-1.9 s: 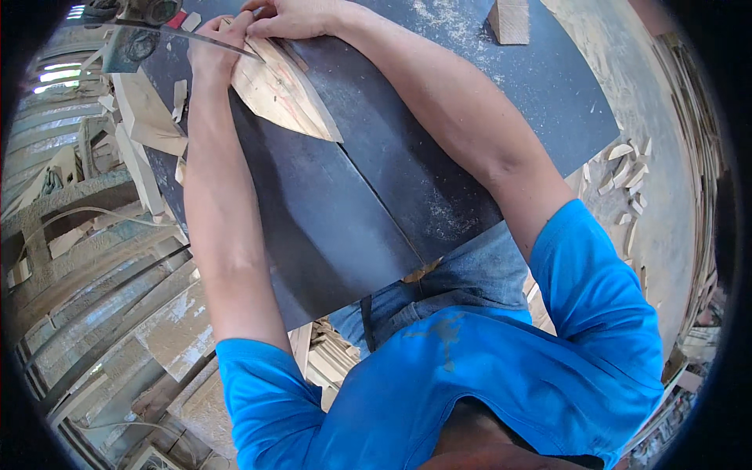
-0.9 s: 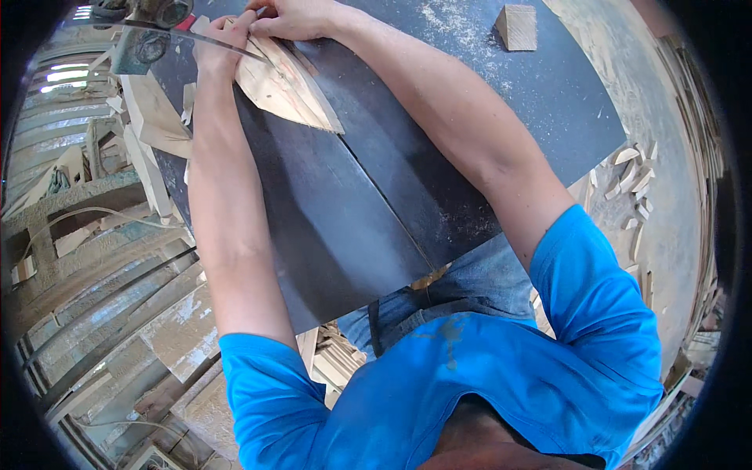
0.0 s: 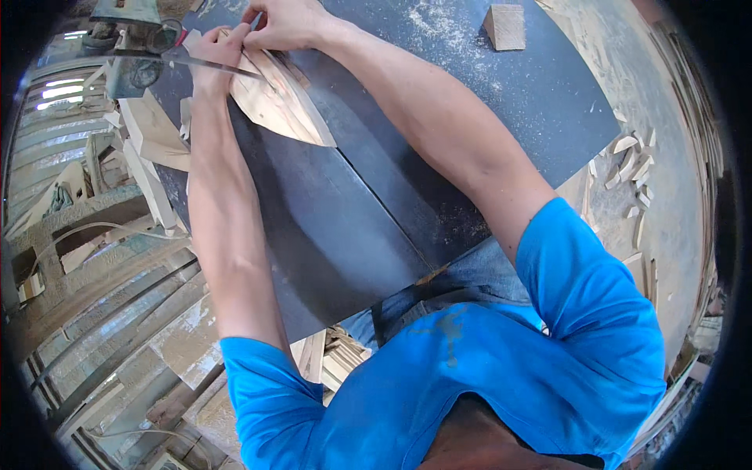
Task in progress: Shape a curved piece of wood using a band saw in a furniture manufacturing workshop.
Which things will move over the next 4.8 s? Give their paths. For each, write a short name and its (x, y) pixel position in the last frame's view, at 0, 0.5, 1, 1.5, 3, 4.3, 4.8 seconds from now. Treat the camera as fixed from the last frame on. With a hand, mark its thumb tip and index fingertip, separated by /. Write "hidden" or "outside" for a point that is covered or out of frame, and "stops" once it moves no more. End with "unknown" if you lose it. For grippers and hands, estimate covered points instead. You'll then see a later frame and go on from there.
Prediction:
curved pale wood piece with reddish grain: (277, 95) (270, 88) (267, 84) (270, 86) (260, 76) (252, 68) (247, 66)
left hand: (245, 23)/(232, 29) (241, 20)/(234, 24) (239, 17)/(231, 25) (238, 21)/(228, 31) (237, 24)/(221, 34) (233, 17)/(216, 24) (232, 15)/(217, 23)

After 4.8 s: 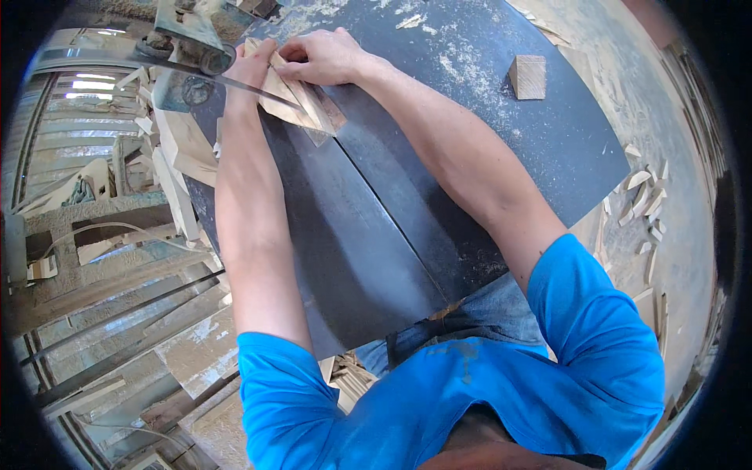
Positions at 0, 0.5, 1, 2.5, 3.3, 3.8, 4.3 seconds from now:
curved pale wood piece with reddish grain: (282, 94) (281, 95) (280, 94) (267, 101) (262, 340) (635, 228) hidden
rough wood offcut strip: (305, 99) (306, 99) (306, 98) (298, 58) hidden hidden hidden
left hand: (270, 41)/(254, 47) (268, 39)/(259, 45) (266, 37)/(261, 44) (251, 58)/(242, 53) (214, 331)/(199, 307) (405, 322)/(385, 270) (371, 323)/(359, 293)
right hand: (281, 75)/(284, 62) (283, 75)/(285, 65) (281, 72)/(280, 57) (300, 50)/(299, 39) (490, 238)/(485, 221) (609, 274)/(610, 250) (602, 250)/(605, 249)

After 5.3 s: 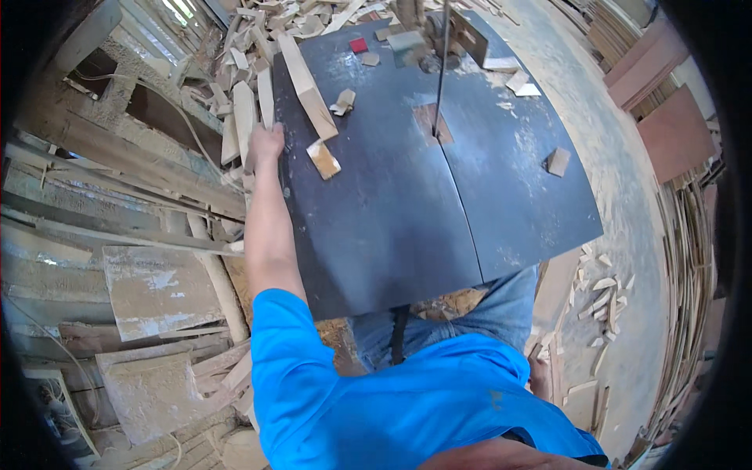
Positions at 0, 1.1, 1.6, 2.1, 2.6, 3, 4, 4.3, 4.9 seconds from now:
long tapered wood piece with striped grain: (266, 103) (260, 184) (457, 246) (461, 222) (476, 186) (477, 178) stops
left hand: (275, 127)/(256, 130) (264, 232)/(246, 212) (380, 262)/(377, 229) (369, 192)/(354, 162) (392, 141)/(385, 118) (393, 129)/(387, 106) (388, 128)/(383, 105) (386, 127)/(380, 106) (394, 128)/(388, 106)
right hand: (528, 357)/(525, 362) (532, 315)/(528, 321) (498, 262)/(511, 216) (507, 261)/(523, 222) (507, 232)/(531, 200) (505, 226)/(530, 196) stops

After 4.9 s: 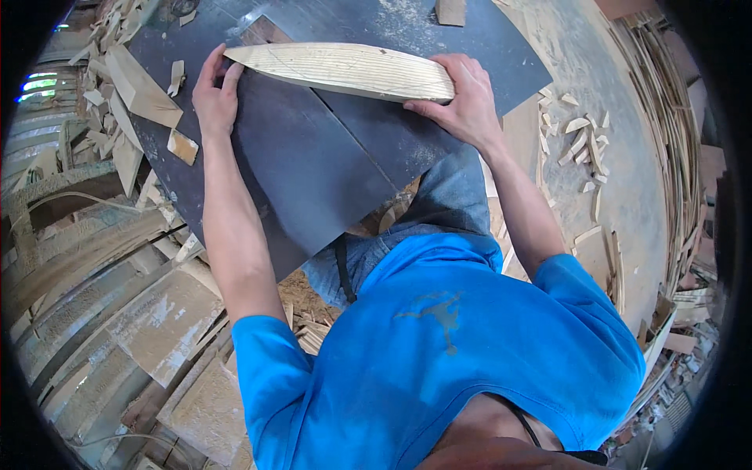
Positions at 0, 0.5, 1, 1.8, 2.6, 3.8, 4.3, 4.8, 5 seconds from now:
long tapered wood piece with striped grain: (343, 69) (342, 72) (340, 68) (340, 61) (339, 57) (337, 49) (334, 48) stops
left hand: (239, 64)/(223, 46) (240, 68)/(225, 49) (238, 64)/(221, 47) (237, 63)/(220, 47) (234, 63)/(217, 48) (230, 62)/(213, 49) (227, 60)/(209, 46) (226, 55)/(209, 42) (223, 54)/(207, 41)
right hand: (410, 105)/(429, 63) (412, 110)/(433, 65) (409, 105)/(429, 60) (412, 94)/(429, 50) (408, 87)/(425, 44) (408, 78)/(422, 30) (401, 76)/(417, 30) (396, 76)/(414, 32) (393, 77)/(412, 33)

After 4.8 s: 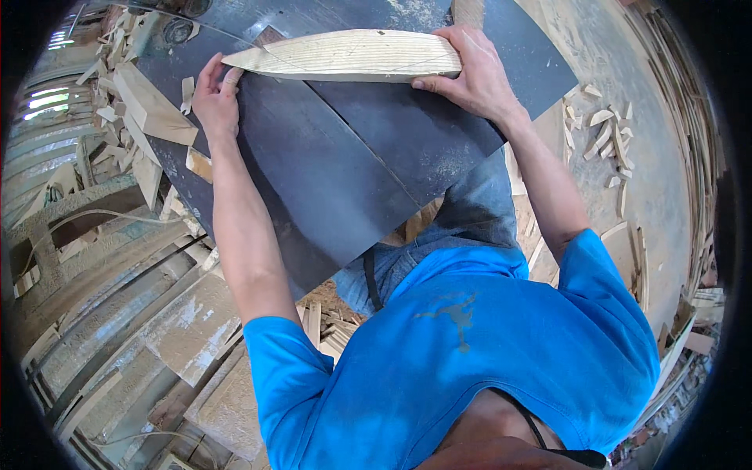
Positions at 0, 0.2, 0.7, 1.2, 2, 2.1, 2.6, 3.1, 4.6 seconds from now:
long tapered wood piece with striped grain: (344, 54) (343, 54) (342, 61) (338, 62) (332, 59) (331, 59) (326, 56) (333, 66) (318, 55)
left hand: (237, 67)/(217, 55) (234, 66)/(215, 54) (234, 67)/(216, 53) (231, 64)/(215, 49) (230, 56)/(213, 42) (230, 55)/(213, 41) (227, 52)/(211, 39) (231, 56)/(217, 42) (223, 42)/(212, 27)
right hand: (416, 83)/(431, 35) (413, 84)/(428, 35) (410, 94)/(426, 45) (405, 95)/(425, 49) (395, 92)/(419, 46) (393, 93)/(419, 48) (385, 87)/(412, 44) (392, 103)/(418, 59) (369, 93)/(398, 51)

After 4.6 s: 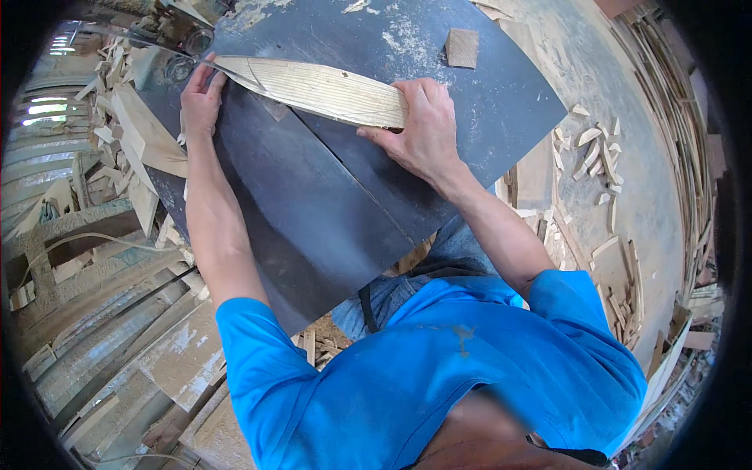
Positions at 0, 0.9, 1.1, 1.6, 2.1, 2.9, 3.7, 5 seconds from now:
long tapered wood piece with striped grain: (314, 90) (316, 94) (310, 91) (307, 88) (306, 85) (371, 114) (358, 229) (330, 201)
thin pale wood offcut strip: hidden hidden hidden hidden (235, 80) (208, 134) hidden hidden
left hand: (220, 72)/(209, 55) (225, 72)/(214, 52) (226, 72)/(216, 52) (224, 65)/(215, 49) (225, 72)/(219, 53) (158, 147)/(163, 148) (298, 253)/(260, 206) (387, 252)/(328, 237)
right hand: (364, 131)/(392, 89) (369, 142)/(392, 98) (363, 140)/(387, 96) (358, 137)/(383, 91) (355, 130)/(380, 88) (407, 173)/(434, 136) (439, 229)/(418, 195) (386, 222)/(369, 205)

